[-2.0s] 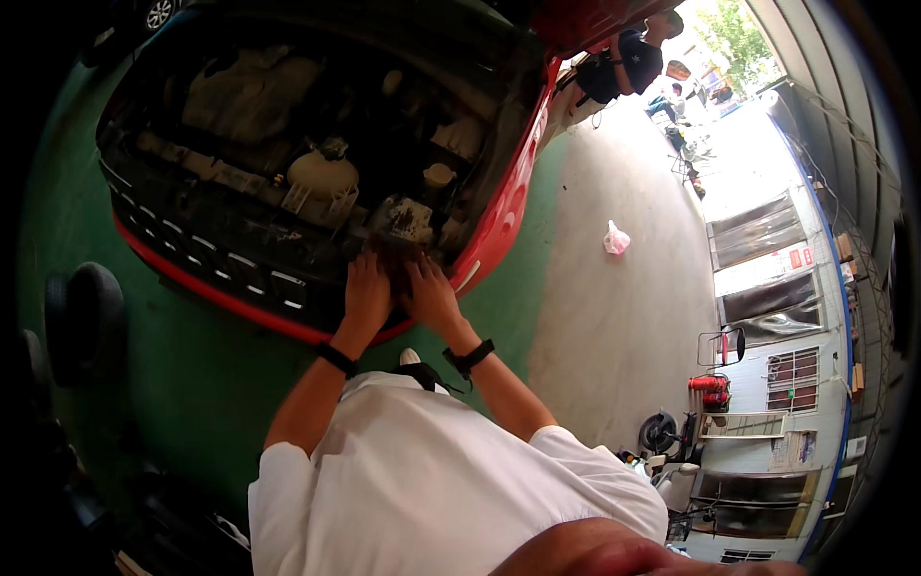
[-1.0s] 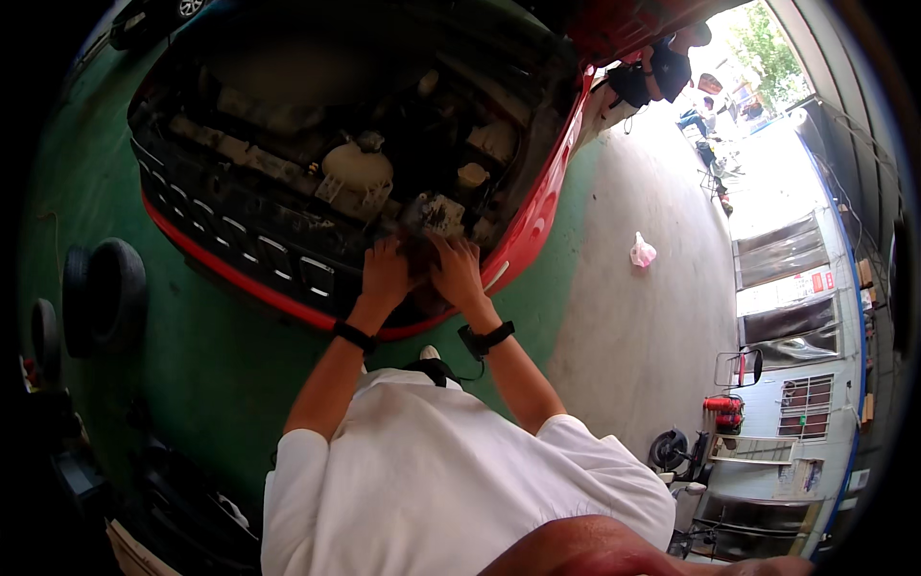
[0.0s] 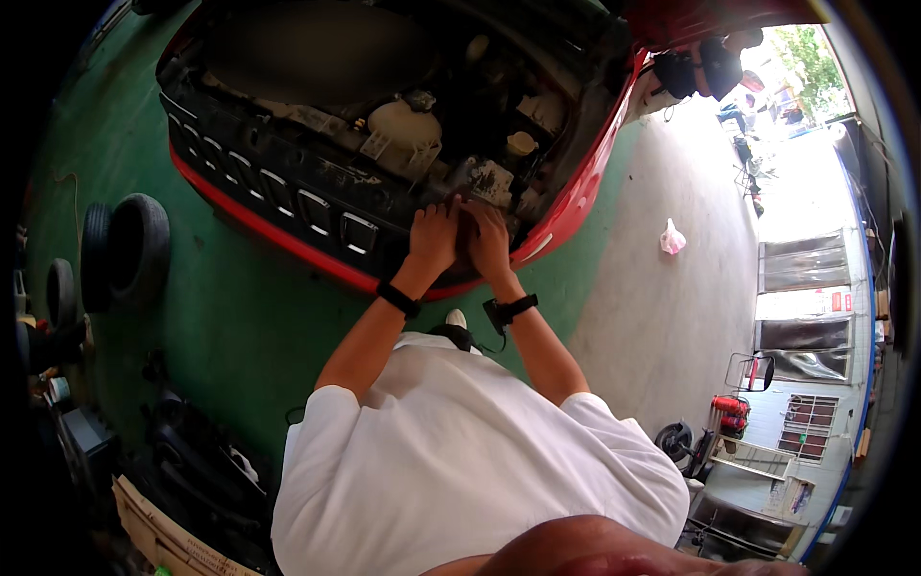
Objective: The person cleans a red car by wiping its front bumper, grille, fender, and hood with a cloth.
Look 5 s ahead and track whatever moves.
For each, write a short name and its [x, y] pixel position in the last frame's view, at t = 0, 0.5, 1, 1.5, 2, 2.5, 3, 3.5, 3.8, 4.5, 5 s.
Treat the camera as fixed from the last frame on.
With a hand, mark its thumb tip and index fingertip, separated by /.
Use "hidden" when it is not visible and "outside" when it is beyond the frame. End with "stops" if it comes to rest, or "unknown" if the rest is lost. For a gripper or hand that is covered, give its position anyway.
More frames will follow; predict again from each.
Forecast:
dark red cloth: [465, 228] [449, 252] [465, 222] [458, 229] [452, 218] [474, 222] [496, 205] [485, 182] [478, 175] [466, 183] [483, 174]
left hand: [445, 240]/[448, 204] [435, 264]/[428, 219] [365, 237]/[338, 191] [382, 211]/[327, 198] [383, 210]/[328, 201] [384, 213]/[329, 204] [377, 218]/[323, 207] [369, 216]/[316, 206] [365, 216]/[312, 207] [338, 210]/[326, 210] [346, 230]/[344, 222]
right hand: [473, 228]/[465, 204] [458, 227]/[458, 195] [475, 218]/[474, 193] [463, 215]/[470, 194] [458, 197]/[464, 176] [463, 231]/[453, 215] [497, 186]/[493, 159] [493, 180]/[488, 157] [485, 180]/[481, 156] [477, 185]/[476, 164] [493, 173]/[497, 157]

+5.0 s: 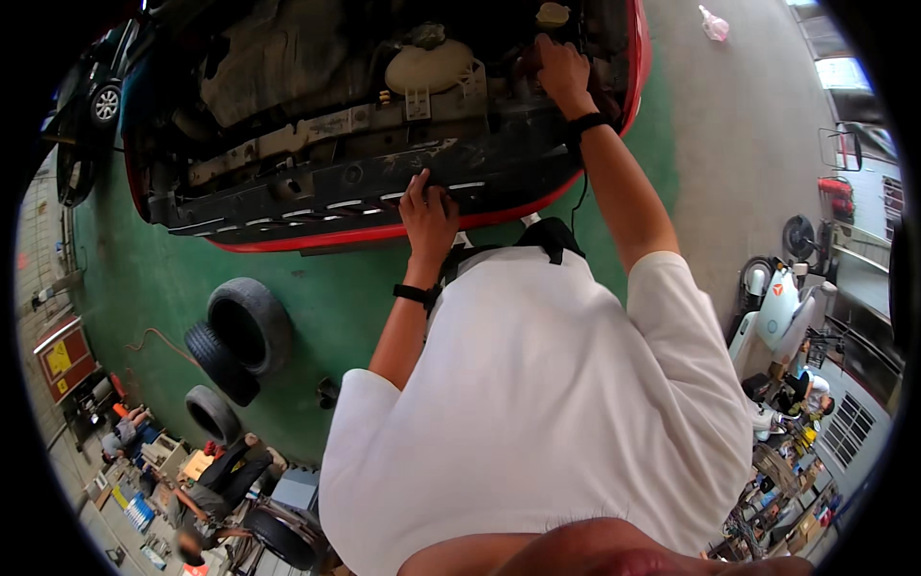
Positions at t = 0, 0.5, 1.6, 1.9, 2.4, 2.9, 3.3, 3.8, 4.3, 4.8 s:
dark red cloth: [535, 65] [429, 180] [379, 183] [408, 182] [410, 182] [528, 175] [456, 180] [426, 197] [414, 176] [436, 167]
left hand: [445, 197]/[438, 192] [447, 222]/[433, 192] [367, 185]/[360, 162] [416, 176]/[411, 165] [397, 184]/[381, 173] [513, 215]/[501, 201] [443, 226]/[417, 209] [390, 252]/[380, 237] [372, 203]/[370, 197] [426, 206]/[413, 184]
right hand: [544, 60]/[539, 42] [454, 190]/[437, 149] [532, 196]/[527, 185] [523, 193]/[515, 177] [449, 209]/[441, 169] [562, 170]/[561, 155] [475, 149]/[467, 134] [460, 163]/[470, 153] [437, 171]/[450, 139] [454, 189]/[464, 150]

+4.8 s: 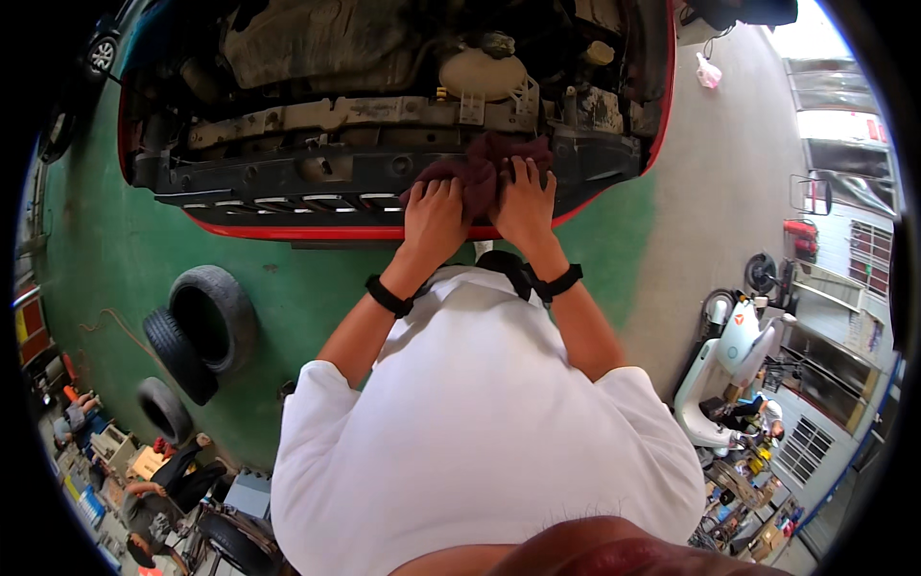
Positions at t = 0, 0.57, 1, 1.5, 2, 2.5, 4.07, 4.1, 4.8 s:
dark red cloth: [479, 173] [479, 167] [489, 167] [432, 169] [451, 168] [367, 225] [568, 191] [572, 193] [584, 165]
left hand: [466, 210]/[455, 186] [455, 210]/[450, 190] [470, 205]/[473, 175] [406, 204]/[411, 183] [458, 201]/[454, 175] [365, 243]/[360, 225] [446, 203]/[449, 180] [447, 203]/[449, 180] [446, 192]/[445, 174]
right hand: [490, 198]/[508, 162] [482, 191]/[507, 164] [499, 181]/[514, 144] [438, 200]/[449, 166] [477, 190]/[474, 171] [391, 246]/[384, 214] [584, 181]/[580, 163] [596, 176]/[593, 158] [588, 181]/[577, 150]

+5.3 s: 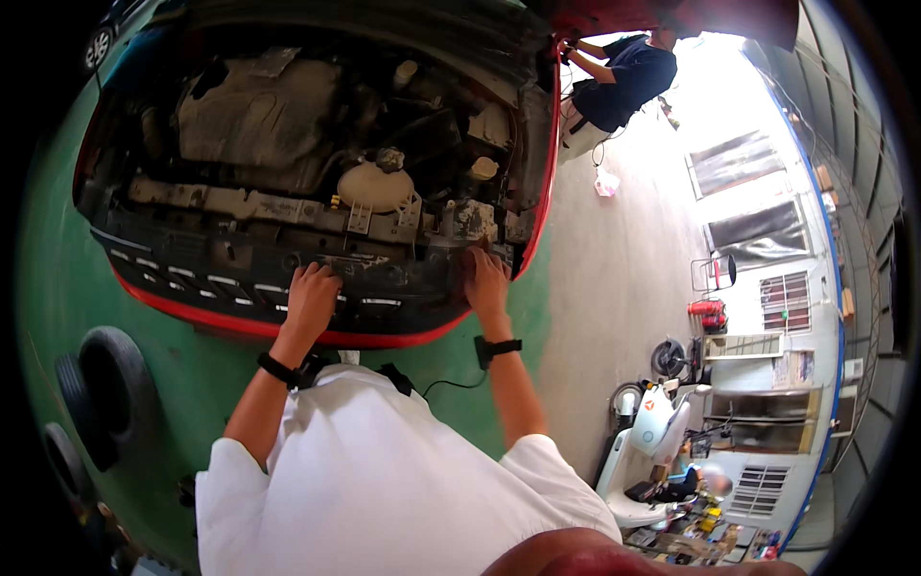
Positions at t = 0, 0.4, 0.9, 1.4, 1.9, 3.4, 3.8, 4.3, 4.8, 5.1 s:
dark red cloth: [473, 265] [482, 264] [452, 273] [461, 244] [452, 269] [392, 273] [354, 288] [374, 283] [303, 281] [361, 307]
left hand: [332, 292]/[333, 290] [328, 286]/[329, 287] [336, 287]/[336, 287] [329, 284]/[328, 279] [321, 282]/[317, 273] [376, 290]/[385, 260] [353, 296]/[357, 273] [322, 316]/[309, 273] [323, 326]/[291, 257] [359, 325]/[343, 266]
right hand: [468, 277]/[464, 251] [471, 268]/[481, 249] [432, 282]/[454, 256] [438, 253]/[459, 226] [422, 266]/[422, 249] [422, 294]/[423, 272] [360, 309]/[360, 265] [400, 297]/[389, 267] [317, 304]/[308, 269] [369, 332]/[354, 292]

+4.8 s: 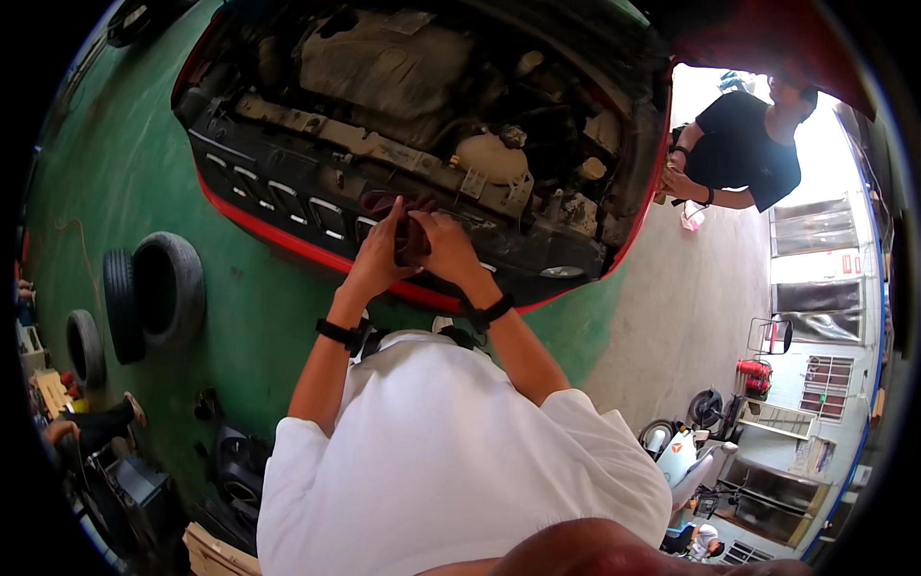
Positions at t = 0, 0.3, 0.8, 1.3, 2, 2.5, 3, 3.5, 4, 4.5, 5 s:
dark red cloth: [407, 226] [459, 264] [411, 238] [257, 143] [320, 171] [313, 168] [328, 178] [413, 202] [461, 215] [488, 235] [439, 217]
left hand: [415, 274]/[403, 201] [449, 282]/[450, 222] [411, 244]/[397, 201] [263, 148]/[239, 120] [329, 186]/[318, 155] [326, 173]/[305, 161] [343, 181]/[323, 172] [421, 213]/[400, 194] [458, 224]/[446, 200] [487, 250]/[485, 222] [442, 231]/[430, 207]
right hand: [415, 252]/[415, 216] [462, 289]/[459, 247] [429, 263]/[429, 210] [487, 255]/[478, 244] [490, 254]/[484, 243] [482, 255]/[479, 243] [517, 293]/[516, 275] [542, 305]/[545, 274] [519, 290]/[518, 265] [545, 283]/[553, 265] [524, 289]/[531, 266]

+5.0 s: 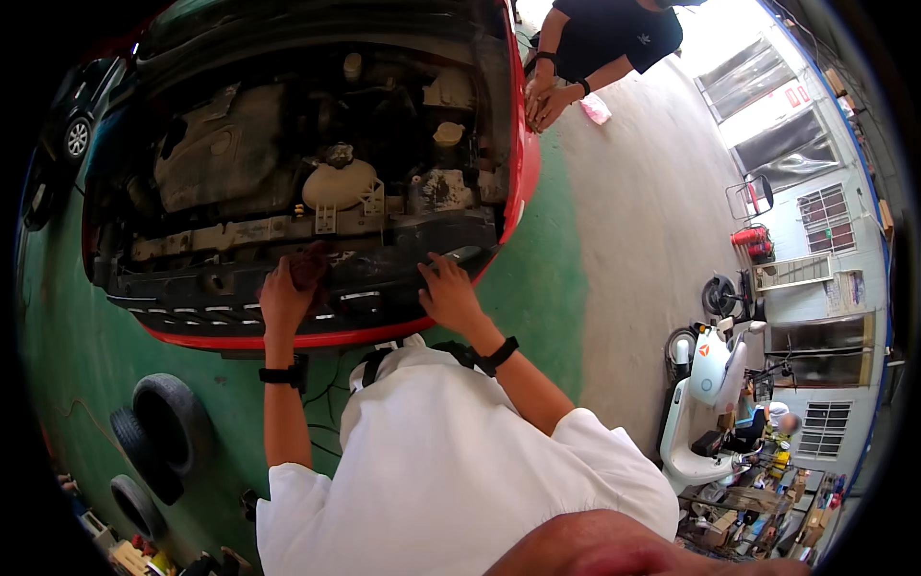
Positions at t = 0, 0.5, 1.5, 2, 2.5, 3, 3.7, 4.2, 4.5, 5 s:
dark red cloth: [308, 268] [365, 275] [178, 295] [160, 300] [92, 283] [114, 274] [109, 262] [111, 255] [111, 289] [176, 296]
left hand: [317, 279]/[297, 263] [357, 304]/[358, 278] [196, 303]/[177, 291] [161, 313]/[148, 300] [99, 285]/[87, 284] [125, 288]/[114, 274] [115, 269]/[117, 260] [115, 262]/[116, 255] [100, 279]/[112, 264] [128, 313]/[126, 290]
right hand: [426, 292]/[421, 265] [415, 303]/[407, 274] [428, 286]/[452, 251] [439, 275]/[474, 254] [458, 270]/[491, 254] [321, 257]/[335, 237] [178, 314]/[175, 298] [156, 327]/[153, 313] [125, 325]/[117, 303] [180, 297]/[184, 287]

